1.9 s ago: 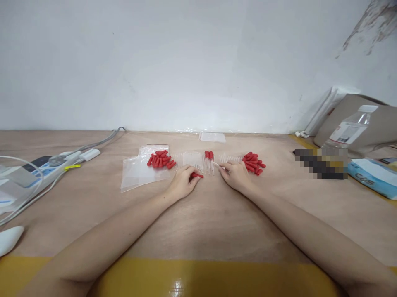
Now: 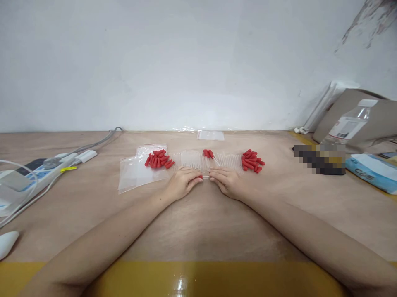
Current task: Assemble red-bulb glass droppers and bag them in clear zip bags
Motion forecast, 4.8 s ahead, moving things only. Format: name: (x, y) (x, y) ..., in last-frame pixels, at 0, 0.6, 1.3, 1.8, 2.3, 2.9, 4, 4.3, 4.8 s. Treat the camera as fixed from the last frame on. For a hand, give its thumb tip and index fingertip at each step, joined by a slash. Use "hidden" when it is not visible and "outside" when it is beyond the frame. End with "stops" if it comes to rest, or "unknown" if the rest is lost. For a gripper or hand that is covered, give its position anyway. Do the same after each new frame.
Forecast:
red rubber bulb: (199, 177) (200, 180) (206, 163) (210, 153) stops
clear glass dropper tube: (208, 177) (207, 180) (209, 171) (210, 164) stops
red rubber bulb: hidden hidden hidden hidden hidden (187, 163) (200, 181) stops
clear glass dropper tube: hidden hidden hidden hidden hidden (212, 158) (209, 180) stops
left hand: (202, 179)/(203, 177) (204, 182)/(205, 181) (198, 179)/(200, 167) (199, 179)/(200, 171) (174, 161)/(170, 161) (188, 164)/(187, 164) (204, 182)/(207, 181) stops
right hand: (213, 180)/(205, 177) (210, 182)/(204, 183) (211, 153)/(210, 152) (219, 157)/(220, 157) (215, 161)/(216, 160) (217, 160)/(213, 157) (216, 179)/(211, 179) (216, 181)/(210, 179) (212, 182)/(208, 182)

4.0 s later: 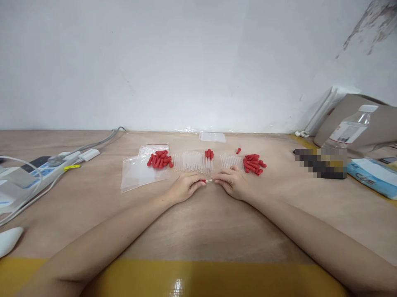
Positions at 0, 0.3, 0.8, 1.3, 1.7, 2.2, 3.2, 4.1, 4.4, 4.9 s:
red rubber bulb: (202, 181) (201, 180) (202, 182) (200, 180) (207, 163) (215, 154) stops
clear glass dropper tube: (210, 181) (210, 181) (209, 182) (208, 181) (218, 169) (217, 168) (214, 166) stops
red rubber bulb: hidden hidden hidden hidden hidden hidden (204, 183) (201, 175) (201, 175) (204, 182)
left hand: (205, 183)/(208, 182) (205, 184)/(207, 182) (206, 185)/(209, 182) (205, 184)/(208, 179) (196, 175)/(194, 154) (170, 163)/(171, 165) (201, 186)/(204, 184) (203, 177)/(205, 177) (204, 178)/(206, 177) (207, 185)/(209, 185)
right hand: (217, 180)/(212, 180) (217, 183)/(211, 181) (213, 183)/(210, 183) (210, 182)/(207, 181) (218, 170)/(215, 174) (217, 157)/(218, 162) (220, 159)/(224, 163) (220, 181)/(211, 179) (219, 179)/(212, 176) (220, 181)/(214, 182)

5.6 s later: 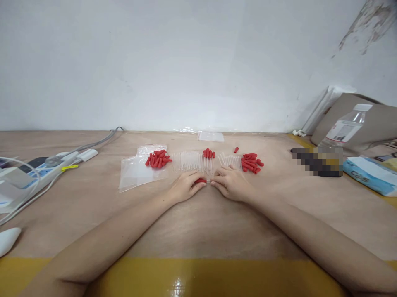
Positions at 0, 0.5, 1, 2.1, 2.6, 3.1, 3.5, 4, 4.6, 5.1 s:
red rubber bulb: (201, 181) (217, 151) (214, 154) stops
clear glass dropper tube: (209, 181) (219, 162) (215, 166) hidden hidden hidden hidden hidden hidden hidden
red rubber bulb: hidden hidden hidden (185, 159) (200, 173) (200, 178) (201, 181) (200, 182) (206, 171) (216, 155)
clear glass dropper tube: hidden hidden hidden (219, 166) (211, 173) (209, 179) (209, 181) (208, 183) (216, 172) (217, 165)
left hand: (205, 184)/(207, 179) (200, 182)/(201, 177) (201, 183)/(202, 180) (184, 162)/(184, 161) (200, 176)/(204, 173) (202, 179)/(205, 180) (205, 183)/(207, 183) (206, 184)/(209, 182) (202, 179)/(202, 168) (198, 179)/(199, 172)
right hand: (214, 183)/(212, 183) (219, 156)/(219, 161) (222, 159)/(223, 159) (223, 171)/(219, 168) (217, 178)/(213, 176) (215, 180)/(211, 180) (216, 181)/(214, 183) (213, 183)/(207, 184) (217, 170)/(220, 175) (221, 160)/(220, 161)

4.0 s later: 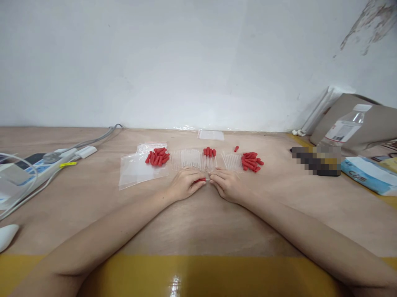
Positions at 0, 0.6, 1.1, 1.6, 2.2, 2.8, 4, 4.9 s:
red rubber bulb: (201, 180) (206, 169) (217, 153) stops
clear glass dropper tube: (208, 181) (217, 170) (217, 163) (218, 164) (218, 164) (218, 164) (218, 164) hidden
red rubber bulb: hidden hidden hidden hidden hidden (173, 148) (202, 180) (205, 174)
clear glass dropper tube: hidden hidden hidden hidden (221, 152) (217, 170) (210, 180) (213, 175)
left hand: (206, 182)/(209, 180) (202, 178)/(202, 166) (197, 177)/(199, 170) (172, 155)/(170, 150) (162, 152)/(160, 152) (172, 153)/(175, 148) (203, 181)/(206, 182) (201, 180)/(204, 169)
right hand: (213, 181)/(207, 182) (217, 169)/(219, 173) (221, 158)/(219, 160) (222, 158)/(225, 160) (223, 153)/(223, 155) (220, 172)/(218, 172) (216, 179)/(211, 179) (215, 176)/(215, 179)

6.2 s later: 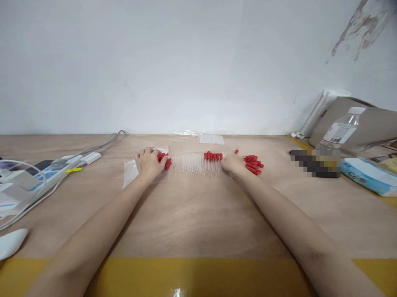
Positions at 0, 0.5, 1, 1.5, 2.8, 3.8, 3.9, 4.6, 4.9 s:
red rubber bulb: hidden (168, 153) (200, 182) (201, 175) (202, 187) (225, 159) stops
clear glass dropper tube: hidden (219, 160) (215, 175) (212, 177) (211, 187) (223, 169) stops
left hand: (166, 155)/(162, 155) (166, 155)/(165, 155) (202, 185)/(205, 184) (202, 178)/(204, 177) (207, 189)/(207, 188) (201, 183)/(199, 182) (201, 182)/(200, 179) (209, 180)/(209, 172) (205, 163)/(205, 163)
right hand: (222, 159)/(225, 162) (225, 166)/(221, 163) (221, 179)/(222, 180) (218, 181)/(219, 183) (214, 186)/(217, 191) (225, 156)/(226, 159) (234, 151)/(236, 151) (237, 156)/(240, 152) (237, 151)/(239, 149)

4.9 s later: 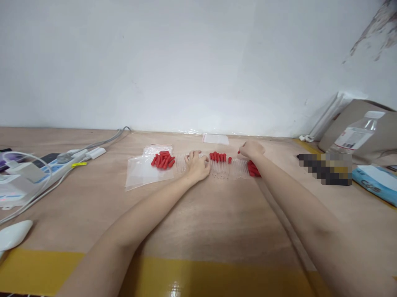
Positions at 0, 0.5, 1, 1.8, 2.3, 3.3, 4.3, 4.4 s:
red rubber bulb: (239, 152) (231, 163) (228, 166) (220, 175) (221, 177) (216, 181) (225, 148) (223, 148)
left hand: (209, 163)/(208, 163) (212, 162)/(206, 158) (211, 154)/(204, 158) (198, 177)/(204, 174) (204, 180)/(208, 177) (206, 184)/(210, 182) (210, 169)/(205, 164) (210, 169)/(204, 164)
right hand: (242, 152)/(244, 150) (229, 165)/(226, 163) (227, 169)/(224, 163) (220, 180)/(215, 175) (218, 179)/(214, 177) (213, 183)/(209, 183) (221, 150)/(223, 150) (218, 151)/(220, 150)

